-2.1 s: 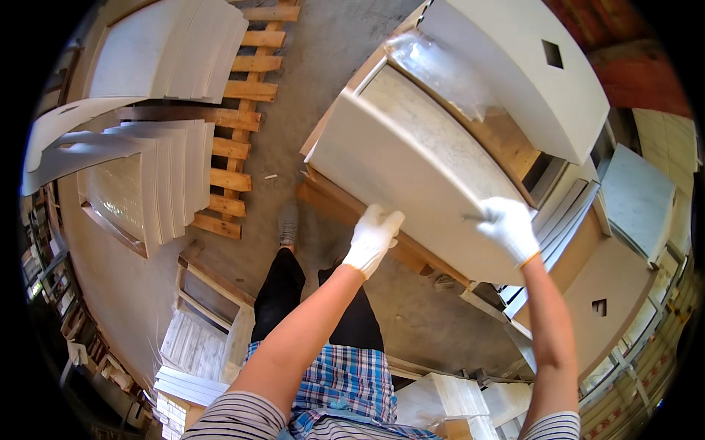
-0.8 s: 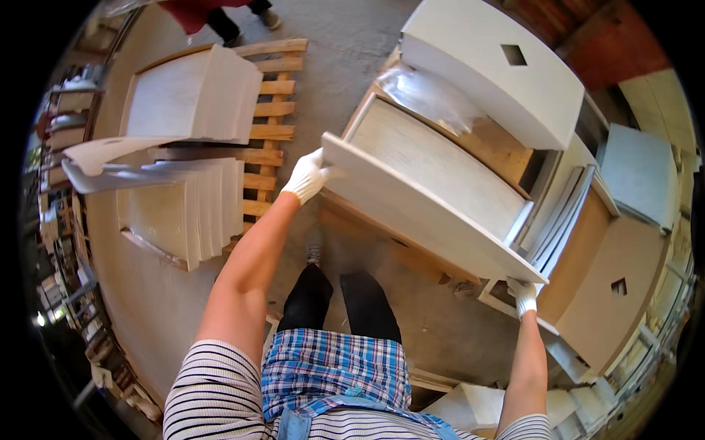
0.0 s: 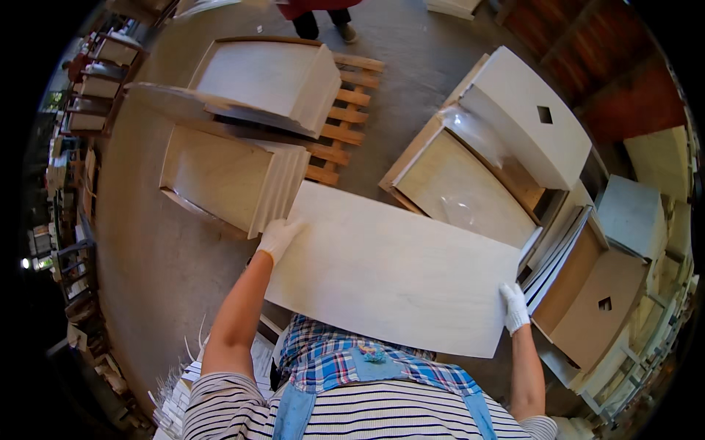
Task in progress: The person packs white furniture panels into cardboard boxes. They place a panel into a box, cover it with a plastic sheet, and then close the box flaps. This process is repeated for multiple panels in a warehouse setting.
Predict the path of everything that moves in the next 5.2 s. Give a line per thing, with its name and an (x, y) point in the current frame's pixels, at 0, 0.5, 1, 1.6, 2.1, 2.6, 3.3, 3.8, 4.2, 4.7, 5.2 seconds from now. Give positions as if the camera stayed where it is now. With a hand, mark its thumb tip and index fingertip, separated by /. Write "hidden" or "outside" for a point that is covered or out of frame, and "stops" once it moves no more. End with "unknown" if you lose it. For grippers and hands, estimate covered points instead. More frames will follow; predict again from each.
white rectangular panel: (394, 269) (262, 273) (211, 253) (198, 180) (200, 172) (218, 177) (225, 180) (224, 178) (206, 175) stops
clear plastic sheet: (465, 211) (434, 228) (396, 248) (321, 219) (307, 278) (287, 199) (316, 215) (285, 245) (239, 243) (221, 231) (185, 218)
left hand: (304, 222)/(300, 227) (205, 262)/(209, 265) (153, 267)/(162, 262) (162, 178)/(165, 179) (159, 175)/(168, 174) (205, 201)/(218, 202) (202, 201)/(213, 201) (209, 204)/(216, 210) (222, 242)/(235, 209) (197, 225)/(203, 223) (148, 230)/(148, 226)
right hand: (503, 286)/(502, 280) (397, 270)/(398, 269) (336, 225)/(342, 228) (282, 191)/(291, 198) (277, 184)/(286, 188) (268, 205)/(283, 210) (325, 237)/(328, 233) (311, 274)/(318, 269) (258, 255)/(266, 251) (279, 247)/(302, 220) (239, 204)/(242, 203)

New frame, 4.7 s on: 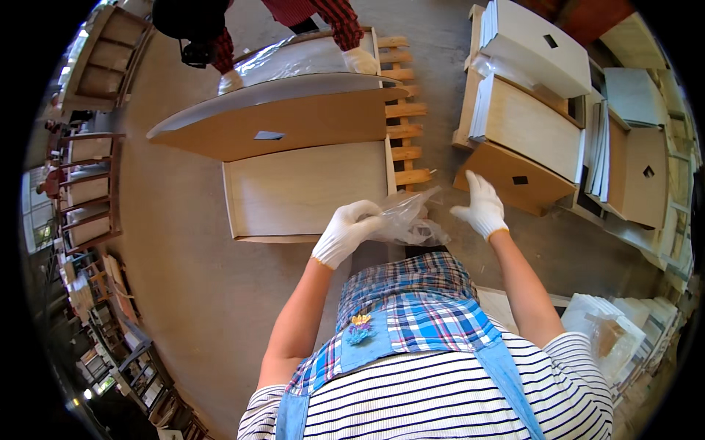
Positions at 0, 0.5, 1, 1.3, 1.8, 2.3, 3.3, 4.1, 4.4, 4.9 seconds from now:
clear plastic sheet: (405, 218) (321, 242) (293, 300) (293, 269) (302, 204) (310, 188) (319, 188) (290, 193) (290, 193) (303, 196)
left hand: (380, 222)/(381, 219) (273, 276)/(269, 273) (237, 301)/(240, 298) (236, 259)/(238, 259) (251, 187)/(253, 187) (255, 164)/(254, 160) (273, 179)/(256, 169) (296, 237)/(280, 244) (319, 240)/(307, 245) (323, 258)/(319, 261)
right hand: (450, 213)/(461, 178) (397, 188)/(399, 186) (367, 278)/(369, 277) (363, 239)/(368, 239) (382, 180)/(388, 182) (392, 160)/(398, 160) (387, 173)/(382, 156) (385, 201)/(386, 184) (351, 209)/(341, 186) (337, 218)/(336, 212)

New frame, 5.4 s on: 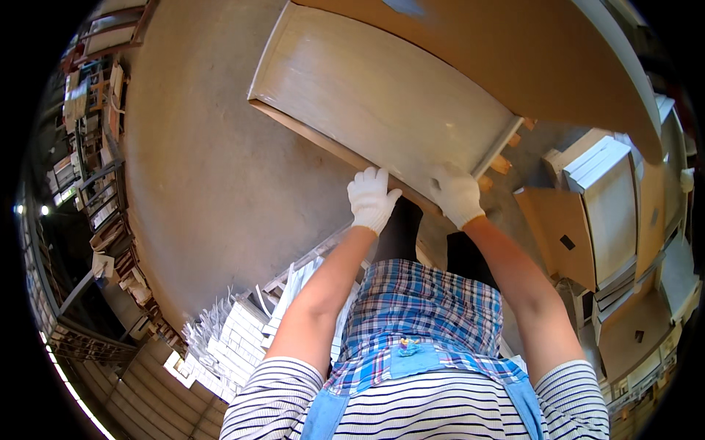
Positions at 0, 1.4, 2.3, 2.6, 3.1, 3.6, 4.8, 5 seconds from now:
white rectangular panel: (610, 220) (610, 220) (610, 220) (610, 220) (610, 220) (610, 220) (604, 207) (605, 205)
clear plastic sheet: (408, 126) (590, 215) (479, 123) (510, 133) stops
left hand: (397, 188)/(384, 178) (583, 281)/(598, 261) (492, 121)/(493, 105) (584, 190)/(585, 181) (603, 185)/(606, 174) (596, 235)/(596, 232) (584, 234)/(578, 237) (585, 233)/(578, 235)
right hand: (435, 182)/(437, 173) (585, 240)/(581, 236) (605, 257)/(601, 252) (619, 251)/(615, 249) (653, 258)/(652, 255) (641, 216)/(643, 214) (634, 197)/(633, 193) (635, 196)/(634, 193)

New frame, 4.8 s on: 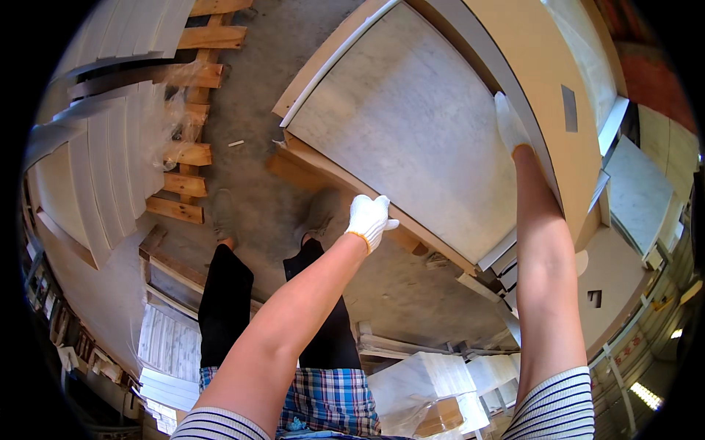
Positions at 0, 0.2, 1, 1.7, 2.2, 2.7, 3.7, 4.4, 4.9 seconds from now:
white rectangular panel: (405, 132) (403, 129) (398, 194) (399, 406) outside hidden (43, 199) (43, 200) (69, 171)
cardboard box lid with diamond cutout: (551, 110) (554, 103) (534, 102) stops
left hand: (387, 196)/(382, 203) (387, 193)/(381, 200) (482, 226)/(461, 216) (372, 240)/(388, 242) (315, 326)/(329, 308) (105, 284)/(119, 260) (67, 229)/(82, 217) (109, 255)/(120, 249) (115, 241)/(138, 239)
right hand: (503, 95)/(505, 91) (500, 90)/(504, 90) (501, 244)/(502, 235) (504, 400)/(514, 395) unknown

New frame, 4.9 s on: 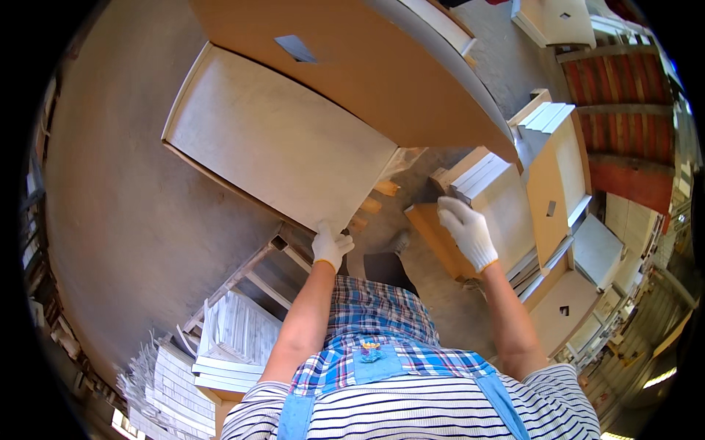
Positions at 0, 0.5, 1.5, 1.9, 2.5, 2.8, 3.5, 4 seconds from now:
clear plastic sheet: (403, 161) (403, 161) (403, 161) (403, 161) (403, 161) (403, 161) (395, 214) (396, 282)
left hand: (320, 221)/(334, 225) (321, 221)/(327, 234) (344, 230)/(312, 229) (343, 226)/(312, 225) (343, 200)/(317, 173) (337, 199)/(313, 170) (410, 230)/(376, 224) (344, 235)/(342, 229)
right hand: (444, 212)/(443, 201) (449, 247)/(447, 239) (373, 199)/(377, 188) (384, 188)/(378, 180) (399, 199)/(406, 183) (413, 170)/(432, 147) (407, 259)/(400, 256) (393, 318)/(390, 312)

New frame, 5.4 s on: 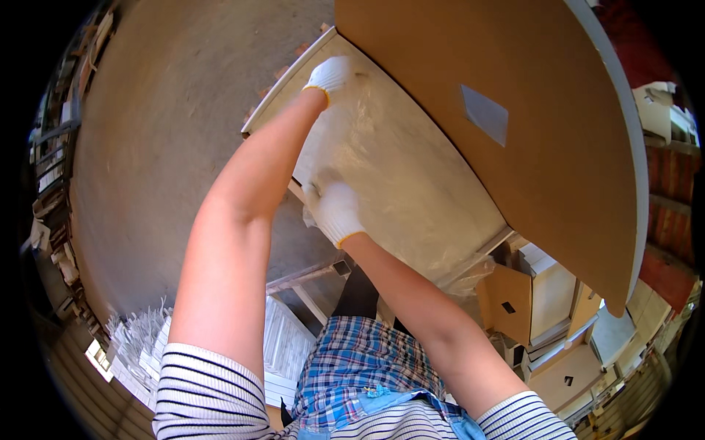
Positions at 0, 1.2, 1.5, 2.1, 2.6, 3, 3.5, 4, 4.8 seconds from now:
clear plastic sheet: (369, 165) (390, 164) (399, 173) (405, 206) stops
left hand: (364, 81)/(363, 79) (347, 141)/(331, 104) (341, 143)/(327, 106) (352, 155)/(341, 121) (423, 333)/(411, 320) (500, 357)/(496, 347) (492, 349)/(485, 347) (544, 318)/(541, 316) (532, 307)/(525, 312)
right hand: (309, 187)/(314, 184) (481, 225)/(486, 203) (448, 254)/(461, 231) (486, 280)/(498, 268) (504, 351)/(502, 345) (488, 385)/(487, 381) (517, 361)/(516, 359) (559, 291)/(559, 288) (574, 281)/(577, 275)

